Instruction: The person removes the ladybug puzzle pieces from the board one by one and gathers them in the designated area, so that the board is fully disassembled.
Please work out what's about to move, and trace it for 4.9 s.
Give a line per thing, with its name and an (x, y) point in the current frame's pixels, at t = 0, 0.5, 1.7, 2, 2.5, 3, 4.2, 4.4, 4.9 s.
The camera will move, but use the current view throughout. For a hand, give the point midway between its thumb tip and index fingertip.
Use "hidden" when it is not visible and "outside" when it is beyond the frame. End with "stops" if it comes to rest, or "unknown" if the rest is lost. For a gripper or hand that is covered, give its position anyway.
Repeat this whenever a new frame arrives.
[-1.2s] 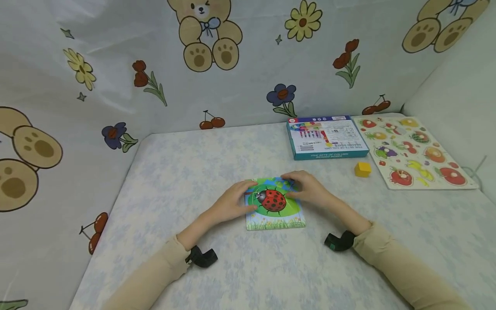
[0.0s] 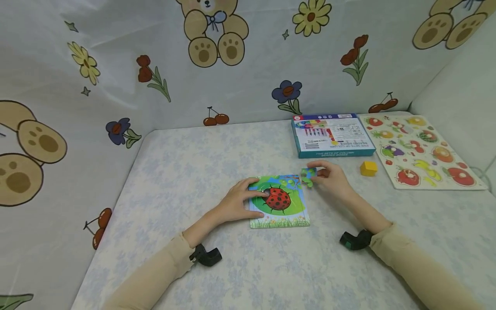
ladybug puzzle board: (279, 201) (279, 201) (279, 201) (279, 201) (279, 201) (279, 201) (260, 201) stops
blue and green corner puzzle piece: (308, 176) (343, 174) stops
blue, green and red edge puzzle piece: (275, 183) (275, 183) (276, 183) (293, 179) (316, 175) stops
green corner puzzle piece with ladybug antenna: (260, 183) (260, 183) (260, 183) (260, 183) (260, 183) (260, 183) (291, 175) stops
right hand: (313, 172) (347, 169) (285, 182) (307, 172) (325, 166) (269, 184) (298, 168) (297, 169) (280, 195)

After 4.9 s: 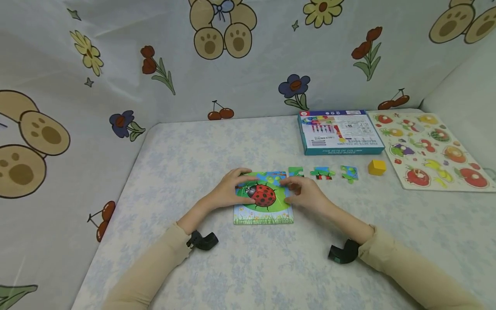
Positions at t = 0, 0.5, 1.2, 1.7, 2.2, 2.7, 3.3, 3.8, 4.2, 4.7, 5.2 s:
red and light green edge puzzle piece: (277, 197) (277, 196) (278, 194) (278, 192) (314, 192) (330, 194) (351, 196) stops
red black-spotted puzzle piece: (263, 196) (263, 196) (263, 196) (263, 196) (263, 196) (263, 196) (263, 196) (262, 194) (267, 190) (329, 193) (327, 194)
left hand: (259, 191) (260, 196) (270, 206) (275, 220) (269, 205) (257, 191) (258, 191) (259, 192) (259, 192) (258, 187) (247, 174)
right hand: (286, 193) (284, 193) (286, 189) (288, 187) (326, 185) unknown

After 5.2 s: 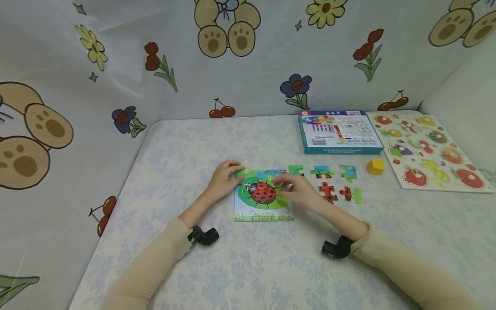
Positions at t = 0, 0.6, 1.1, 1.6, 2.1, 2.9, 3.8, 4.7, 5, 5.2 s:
green puzzle piece with ladybug face: (247, 192) (248, 190) (249, 188) (289, 186) (293, 186) (299, 187) stops
light green and white corner puzzle piece: (281, 210) (281, 210) (281, 210) (281, 210) (281, 210) (283, 209) (362, 217) stops
left hand: (248, 172) (246, 185) (247, 185) (246, 185) (253, 184) (266, 195) (266, 195) (260, 193) (260, 195) (257, 196)
right hand: (279, 188) (251, 193) (255, 186) (297, 180) (290, 197) (282, 210) (364, 206) (269, 206) (265, 207) (265, 208)

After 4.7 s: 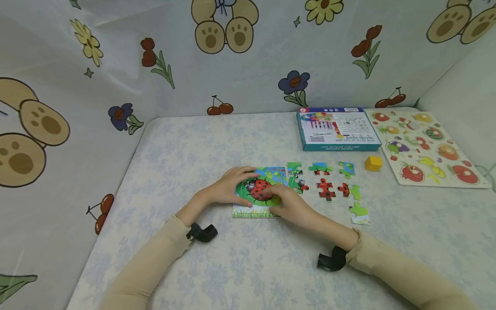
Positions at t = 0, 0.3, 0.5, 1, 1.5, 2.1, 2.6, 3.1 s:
grass puzzle piece with ladybug legs: (262, 208) (262, 208) (262, 208) (291, 208) (332, 212) stops
left hand: (259, 190) (258, 192) (256, 194) (255, 194) (254, 185) (249, 181) stops
right hand: (268, 203) (264, 205) (263, 205) (297, 201) (334, 197) (302, 187) (284, 193) (248, 203)

